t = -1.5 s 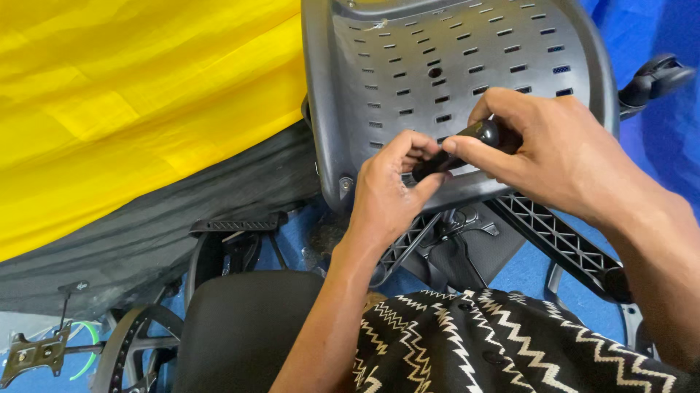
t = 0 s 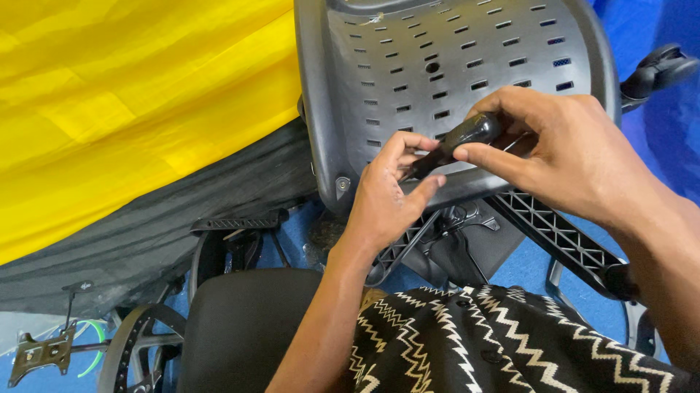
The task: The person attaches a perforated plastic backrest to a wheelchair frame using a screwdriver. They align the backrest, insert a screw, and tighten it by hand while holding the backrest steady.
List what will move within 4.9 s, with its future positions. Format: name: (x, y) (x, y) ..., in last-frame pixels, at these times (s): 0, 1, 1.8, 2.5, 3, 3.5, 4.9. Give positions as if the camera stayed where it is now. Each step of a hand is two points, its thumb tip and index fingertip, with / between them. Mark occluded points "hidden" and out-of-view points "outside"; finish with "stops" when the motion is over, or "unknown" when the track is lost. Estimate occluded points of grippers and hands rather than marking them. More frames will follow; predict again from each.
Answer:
black-handled screwdriver: (452, 144) (454, 144) (452, 149) (455, 148) (457, 151) (457, 155) (457, 160)
left hand: (442, 180)/(431, 148) (440, 171)/(433, 149) (438, 179)/(426, 151) (436, 179)/(431, 153) (440, 181)/(435, 154) (444, 182)/(444, 157) (445, 190)/(435, 161)
right hand: (469, 155)/(479, 127) (479, 153)/(466, 113) (471, 151)/(497, 135) (462, 162)/(458, 121) (468, 165)/(466, 114) (479, 155)/(500, 151) (478, 160)/(509, 166)

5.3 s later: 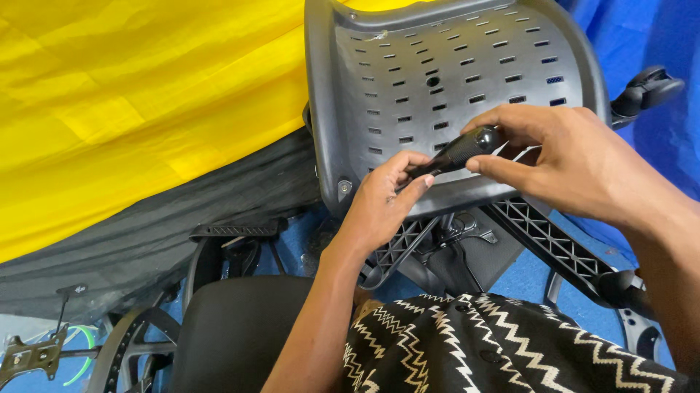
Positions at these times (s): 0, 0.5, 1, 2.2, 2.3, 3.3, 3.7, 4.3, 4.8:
black-handled screwdriver: (452, 156) (454, 157) (451, 157) (455, 175) (453, 177) (452, 198) stops
left hand: (431, 184)/(431, 166) (433, 182)/(432, 165) (437, 183)/(433, 161) (440, 185)/(441, 173) (438, 184)/(440, 174) (433, 208)/(440, 194) (437, 210)/(440, 190) stops
right hand: (470, 165)/(468, 127) (468, 164)/(459, 116) (469, 154)/(482, 129) (466, 181)/(483, 155) (468, 177)/(487, 159) (463, 185)/(476, 177) (470, 178)/(487, 208) (477, 176)/(481, 178) (468, 184)/(485, 207)

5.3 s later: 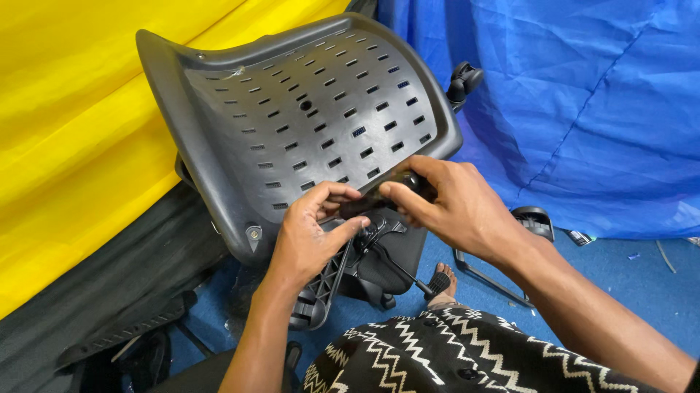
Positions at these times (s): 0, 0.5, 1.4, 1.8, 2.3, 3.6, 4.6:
right hand: (383, 188)/(395, 190) (398, 196)/(397, 186) (387, 184)/(406, 199) (382, 217)/(384, 179) (398, 196)/(420, 224) (397, 195)/(416, 219) (394, 184)/(411, 203)

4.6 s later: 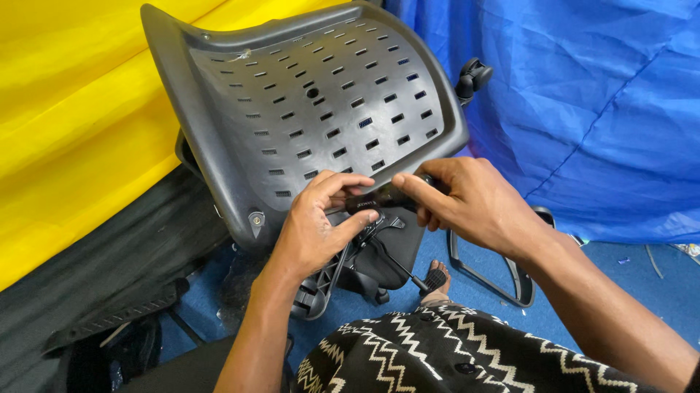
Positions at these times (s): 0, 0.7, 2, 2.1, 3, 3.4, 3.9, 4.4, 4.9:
left hand: (372, 217)/(368, 188) (373, 219)/(370, 196) (374, 224)/(369, 205) (373, 218)/(369, 201) (377, 223)/(371, 198) (371, 213)/(372, 195) (378, 210)/(379, 191) (379, 208)/(381, 188) (384, 212)/(379, 182)
right hand: (397, 182)/(412, 202) (392, 186)/(413, 209) (397, 195)/(397, 194) (389, 215)/(380, 170) (401, 194)/(406, 193) (403, 208)/(399, 177) (399, 207)/(389, 170) (389, 211)/(382, 168) (395, 184)/(410, 193)

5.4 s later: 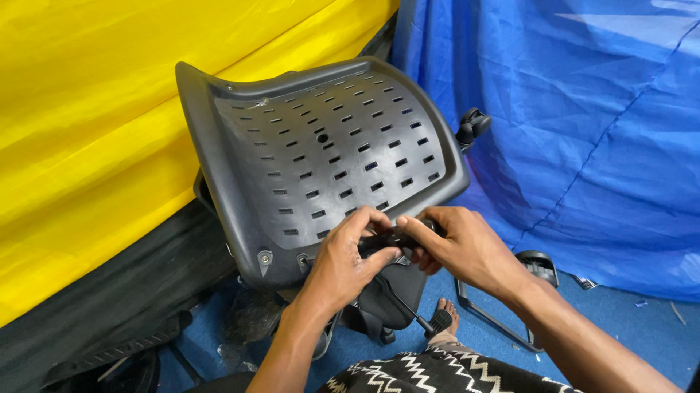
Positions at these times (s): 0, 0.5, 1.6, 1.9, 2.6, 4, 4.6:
black-handled screwdriver: (387, 239) (390, 234) (397, 236) (392, 226) (391, 222) (384, 226) (379, 225)
left hand: (398, 253)/(389, 226) (396, 254)/(387, 226) (401, 247)/(395, 224) (390, 237)/(393, 228) (392, 248)/(380, 227) (394, 241)/(379, 228) (379, 242)/(374, 232)
right hand: (397, 221)/(409, 245) (402, 212)/(417, 234) (416, 214)/(434, 241) (422, 228)/(413, 204) (418, 204)/(426, 222) (402, 236)/(398, 200) (404, 236)/(395, 197)

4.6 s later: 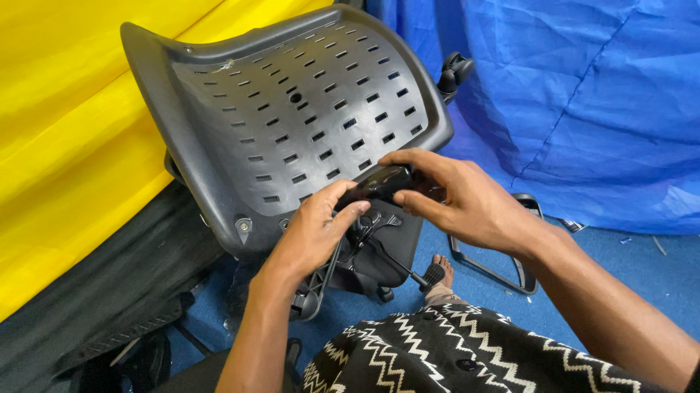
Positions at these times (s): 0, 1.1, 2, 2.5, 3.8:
left hand: (367, 207)/(362, 197) (363, 207)/(358, 189) (362, 211)/(353, 193) (365, 210)/(361, 187) (356, 205)/(353, 185)
right hand: (391, 199)/(381, 157) (379, 194)/(377, 153) (390, 182)/(402, 186) (393, 190)/(418, 205) (375, 203)/(368, 167)

